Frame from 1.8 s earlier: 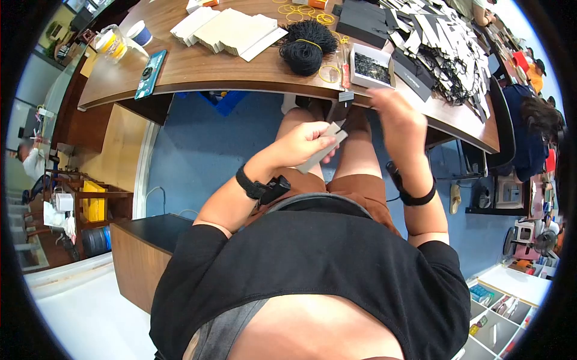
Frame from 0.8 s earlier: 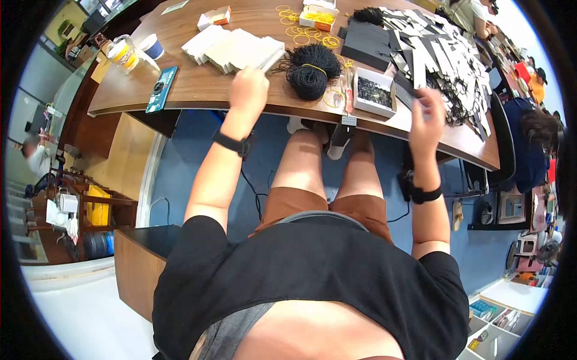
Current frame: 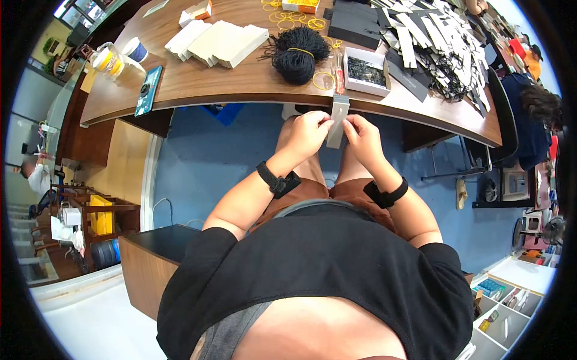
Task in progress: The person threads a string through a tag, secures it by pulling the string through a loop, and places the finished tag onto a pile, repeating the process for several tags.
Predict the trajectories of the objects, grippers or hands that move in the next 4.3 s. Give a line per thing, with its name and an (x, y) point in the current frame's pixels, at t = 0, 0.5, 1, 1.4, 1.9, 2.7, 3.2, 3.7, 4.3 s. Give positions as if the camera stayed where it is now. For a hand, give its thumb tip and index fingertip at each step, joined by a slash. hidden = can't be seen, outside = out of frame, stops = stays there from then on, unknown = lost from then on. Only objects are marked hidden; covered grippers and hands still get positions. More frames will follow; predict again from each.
black string: hidden (299, 73) (299, 110) (327, 111) (349, 127) (348, 119) (346, 111) (342, 107) (349, 112)
left hand: (331, 120)/(329, 119) (294, 91)/(300, 97) (296, 80)/(314, 83) (326, 107)/(336, 117) (348, 133)/(354, 140) (347, 125)/(352, 122) (342, 112)/(344, 118) (339, 111)/(341, 111) (343, 119)/(346, 114)
right hand: (344, 124)/(345, 123) (301, 70)/(304, 66) (312, 136)/(311, 134) (345, 119)/(347, 113) (363, 114)/(353, 119) (356, 119)/(353, 118) (375, 77)/(376, 75) (391, 66)/(386, 68) (365, 103)/(360, 107)

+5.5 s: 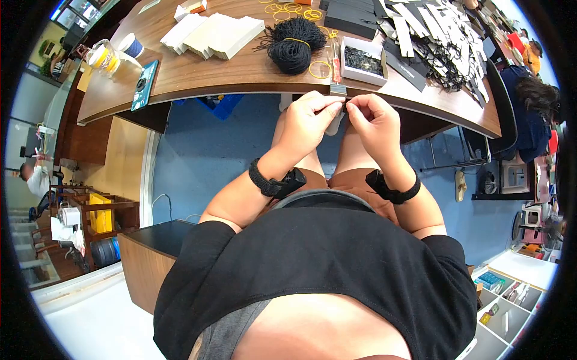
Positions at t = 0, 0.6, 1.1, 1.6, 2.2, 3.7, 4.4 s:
black string: (343, 103) (342, 113) (342, 113) (348, 118) (341, 125) stops
left hand: (338, 107)/(341, 104) (339, 115)/(338, 116) (331, 113)/(327, 120) (348, 124)/(350, 122) (341, 129)/(345, 125) (349, 129)/(351, 125) (347, 127)/(348, 124)
right hand: (348, 110)/(350, 107) (347, 117)/(347, 112) (362, 116)/(365, 114) (357, 124)/(359, 120) (349, 130)/(351, 124) (352, 125)/(355, 121) (359, 118)/(355, 122)

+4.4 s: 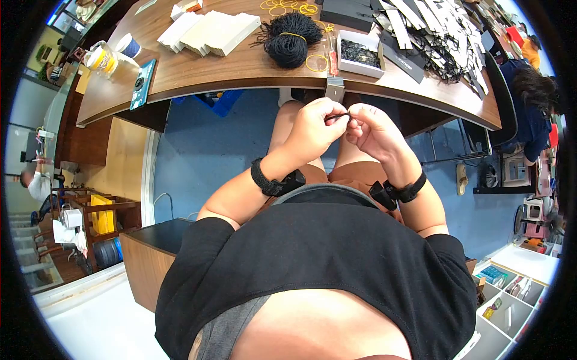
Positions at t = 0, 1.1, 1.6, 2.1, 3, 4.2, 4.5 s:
black string: (337, 116) (342, 112) (336, 104) (338, 108) (346, 110) (345, 109) (342, 102)
left hand: (344, 119)/(345, 116) (341, 110)/(342, 111) (336, 108)/(337, 110) (337, 111)/(338, 108) (338, 105)/(339, 107) (342, 111)/(344, 109) (327, 102)/(328, 104)
right hand: (356, 109)/(353, 113) (346, 115)/(350, 112) (342, 113)/(341, 103) (347, 111)/(348, 106) (349, 113)/(351, 105) (370, 103)/(364, 94) (362, 106)/(360, 102)

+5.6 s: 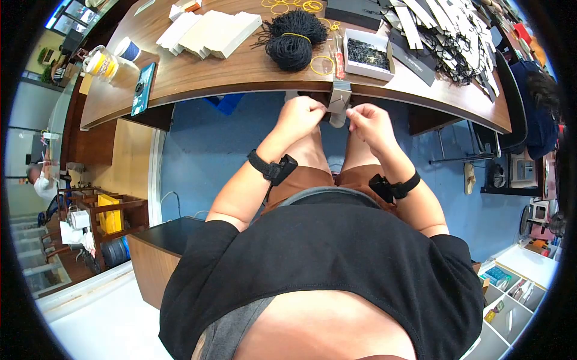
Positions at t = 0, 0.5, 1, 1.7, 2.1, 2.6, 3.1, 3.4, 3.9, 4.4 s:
white paper tag: (338, 103) (337, 102) (327, 102) (327, 113) (330, 120) (325, 122) (324, 132) (330, 142) (322, 146) (355, 118)
black string: (337, 102) (340, 102) (341, 105) (337, 110) (337, 116) (326, 117) (326, 118) (329, 115) (353, 111) hidden
left hand: (323, 112)/(323, 110) (338, 111)/(338, 107) (338, 113)/(339, 112) (331, 119)/(335, 121) (335, 123)/(338, 126) (320, 120)/(322, 125) (325, 112)/(331, 114) (319, 116)/(329, 115) (330, 137)/(335, 142) (320, 94)/(320, 91)
right hand: (347, 111)/(348, 117) (356, 103)/(360, 90) (350, 100)/(349, 93) (344, 110)/(347, 106) (339, 107)/(341, 105) (363, 98)/(360, 101) (331, 127)/(328, 106) (336, 118)/(335, 113) (376, 87)/(371, 88) (385, 101)/(390, 103)

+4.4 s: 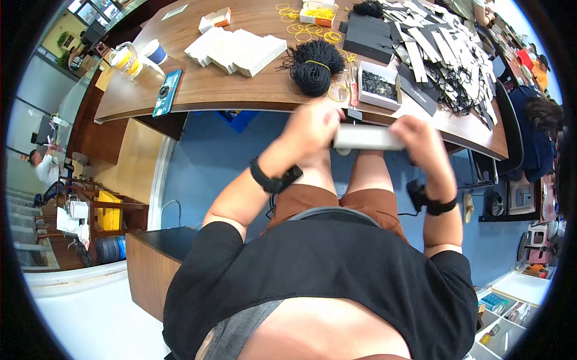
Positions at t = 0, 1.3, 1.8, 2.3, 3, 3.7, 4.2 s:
white paper tag: hidden (351, 140) (350, 138) (352, 127) stops
black string: hidden hidden hidden (321, 89) (326, 130) (358, 138) (364, 140)
left hand: (337, 117)/(337, 115) (350, 136)/(348, 132) (350, 135)/(345, 136) (330, 123)/(325, 128) (326, 97)/(336, 105) (358, 146)/(362, 152) (352, 156)/(360, 158)
right hand: (392, 127)/(396, 129) (353, 140)/(356, 139) (353, 140)/(353, 141) (325, 89)/(328, 87) (331, 145)/(333, 143) (361, 125)/(347, 130) (375, 119)/(362, 117)

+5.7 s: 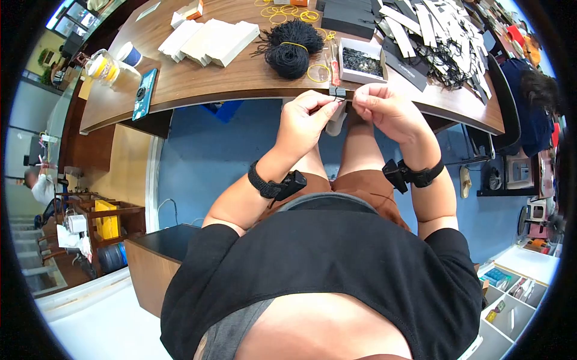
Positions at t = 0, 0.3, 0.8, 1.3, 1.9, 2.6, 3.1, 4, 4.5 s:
black string: (337, 101) (341, 101) (338, 106) (333, 108) (336, 106) (333, 126) (332, 132) (344, 119) (343, 121)
left hand: (335, 105)/(337, 103) (336, 108)/(338, 104) (333, 110)/(335, 108) (329, 119)/(328, 118) (330, 115)/(324, 112) (337, 134)/(339, 128) (338, 135)/(339, 130) (345, 125)/(346, 120) (344, 127)/(344, 122)
right hand: (363, 97)/(357, 102) (358, 104)/(352, 109) (344, 110)/(343, 102) (348, 104)/(345, 76) (358, 102)/(362, 98) (347, 127)/(347, 121) (350, 127)/(348, 135) (353, 111)/(351, 136) (348, 113)/(347, 139)

